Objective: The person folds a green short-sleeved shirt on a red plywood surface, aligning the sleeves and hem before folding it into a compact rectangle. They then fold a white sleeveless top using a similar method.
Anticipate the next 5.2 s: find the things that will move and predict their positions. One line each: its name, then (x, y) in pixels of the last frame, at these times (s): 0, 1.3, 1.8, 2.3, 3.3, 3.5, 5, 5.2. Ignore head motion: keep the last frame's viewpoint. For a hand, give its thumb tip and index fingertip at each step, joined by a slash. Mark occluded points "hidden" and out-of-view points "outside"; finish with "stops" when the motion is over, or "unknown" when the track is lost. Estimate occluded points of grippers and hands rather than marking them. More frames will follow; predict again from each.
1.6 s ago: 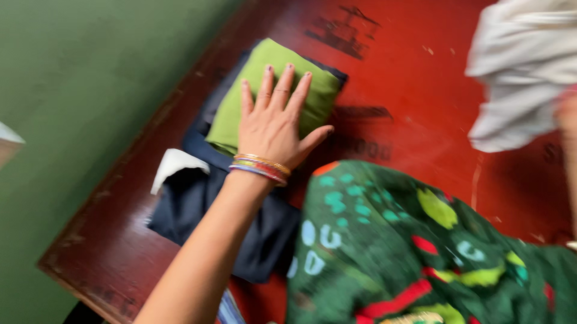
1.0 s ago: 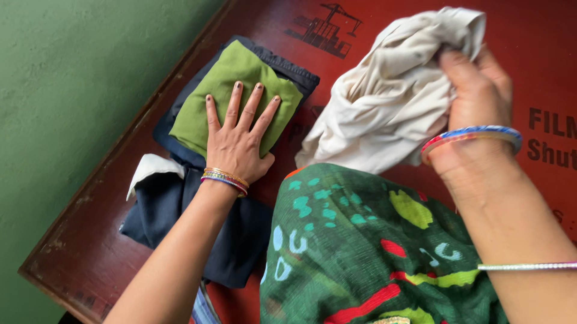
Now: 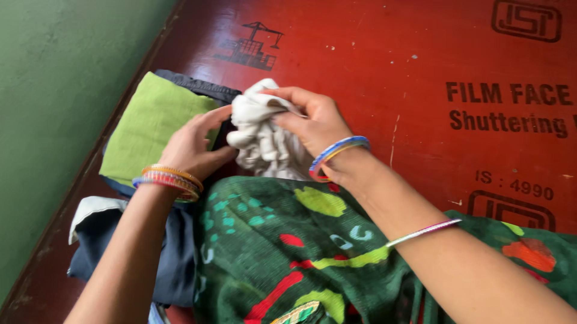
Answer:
white sleeveless top: (266, 133) (451, 136) (467, 125) (447, 161) (446, 123) (449, 114) (431, 155) (435, 152)
left hand: (234, 149)/(232, 108) (406, 113)/(420, 88) (392, 112)/(391, 107) (432, 115)/(429, 117) (385, 91)/(383, 86) (370, 77)/(366, 76) (418, 122)/(415, 129) (422, 124)/(424, 134)
right hand: (275, 119)/(262, 96) (542, 89)/(510, 82) outside (500, 108)/(465, 117) outside outside (466, 117)/(451, 134) (492, 109)/(472, 103)

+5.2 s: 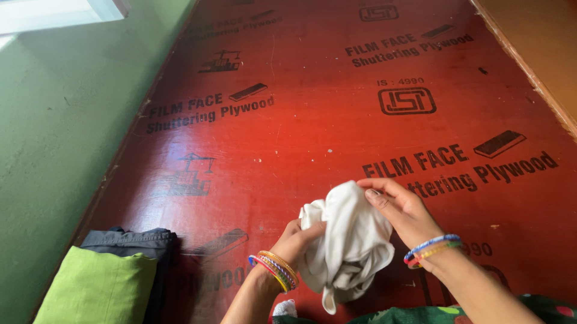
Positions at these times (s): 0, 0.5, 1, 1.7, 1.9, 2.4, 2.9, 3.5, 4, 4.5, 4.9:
white sleeveless top: (347, 241) (341, 241) (351, 224) (345, 234) (337, 241) (334, 232) (337, 225) (325, 222) (348, 217) (340, 209) (342, 223)
left hand: (328, 220)/(338, 221) (318, 211)/(329, 207) (309, 213)/(322, 210) (326, 216)/(338, 221) (320, 213)/(336, 219) (343, 240)/(343, 218) (290, 199)/(300, 203) (314, 203)/(328, 198) (302, 203)/(313, 199) (322, 228)/(335, 211) (306, 216)/(309, 211)
right hand: (375, 197)/(362, 191) (357, 214)/(359, 219) (406, 174)/(398, 177) (387, 184)/(377, 182) (358, 218)/(352, 194) (352, 229)/(348, 186) (382, 188)/(383, 175) (335, 233)/(340, 224) (377, 180)/(366, 180) (342, 231)/(348, 221) (369, 185)/(362, 183)

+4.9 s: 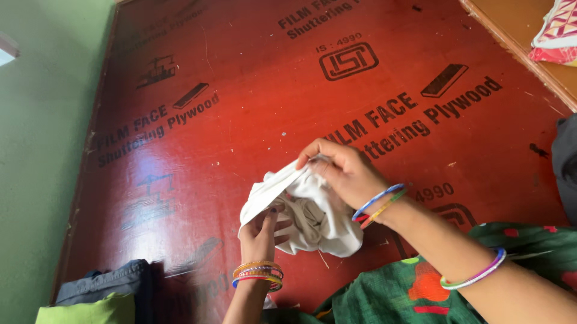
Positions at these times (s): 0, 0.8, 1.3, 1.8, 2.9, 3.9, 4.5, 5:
white sleeveless top: (302, 209) (294, 158) (297, 197) (295, 171) (314, 144) (273, 134) (299, 150) (297, 145)
left hand: (272, 210)/(275, 203) (227, 198)/(159, 184) (281, 198)/(274, 191) (218, 192)/(215, 192) (199, 220)/(190, 183) (186, 199)/(114, 192) (186, 192)/(175, 175) (217, 143)/(230, 131)
right hand: (308, 166)/(301, 167) (350, 151)/(346, 102) (310, 196)/(289, 183) (335, 142)/(335, 113) (396, 93)/(420, 43) (379, 94)/(449, 6) (426, 75)/(421, 54) (340, 85)/(321, 85)

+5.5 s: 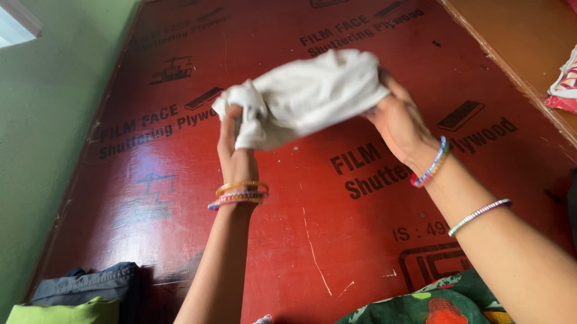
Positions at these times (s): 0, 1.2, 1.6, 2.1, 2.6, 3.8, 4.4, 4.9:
white sleeveless top: (302, 97) (309, 194) (314, 197) (316, 209) (324, 245) (336, 266) (335, 260) (330, 247)
left hand: (251, 121)/(242, 104) (286, 238)/(299, 212) (304, 253)/(298, 248) (314, 261)/(307, 232) (314, 248)/(309, 218) (317, 236)/(299, 203) (298, 228)/(307, 215) (282, 211)/(259, 170)
right hand: (371, 88)/(359, 69) (363, 227)/(361, 216) (373, 237)/(370, 230) (347, 239)/(348, 223) (333, 227)/(330, 217) (316, 222)/(317, 224) (356, 176)/(354, 176) (369, 166)/(357, 165)

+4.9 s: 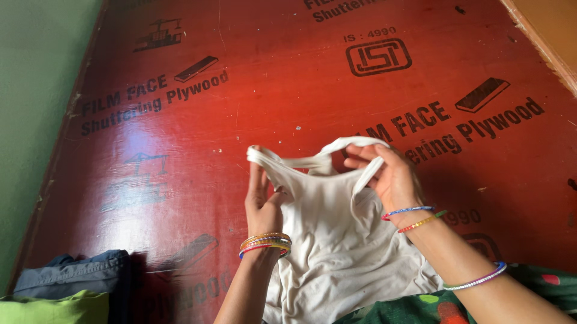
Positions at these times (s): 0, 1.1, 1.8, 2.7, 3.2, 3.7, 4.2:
white sleeveless top: (335, 234) (333, 236) (324, 191) (316, 178) (321, 187) (330, 189) (337, 189)
left hand: (284, 196)/(258, 151) (285, 212)/(274, 202) (281, 205)/(272, 189) (268, 225)/(272, 217) (294, 253)/(284, 232) (247, 238)/(245, 234) (253, 233)/(247, 231)
right hand: (380, 146)/(367, 145) (354, 203)/(370, 181) (358, 188)/(363, 184) (388, 198)/(386, 193) (410, 203)/(403, 171) (411, 207)/(433, 154) (415, 200)/(440, 147)

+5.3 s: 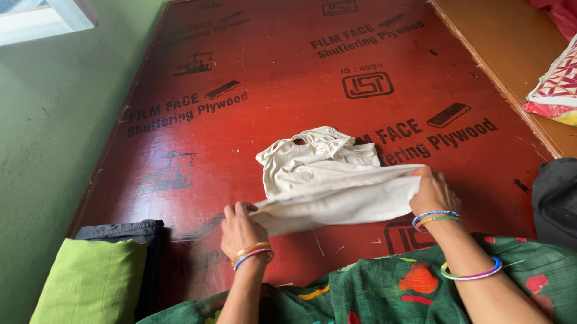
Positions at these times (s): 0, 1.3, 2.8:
white sleeveless top: (329, 183) (314, 198) (313, 190)
left hand: (251, 221)/(252, 208) (261, 197)/(248, 190) (302, 238)/(302, 236)
right hand: (421, 195)/(419, 174) (372, 164)/(378, 156) (356, 179)/(357, 171)

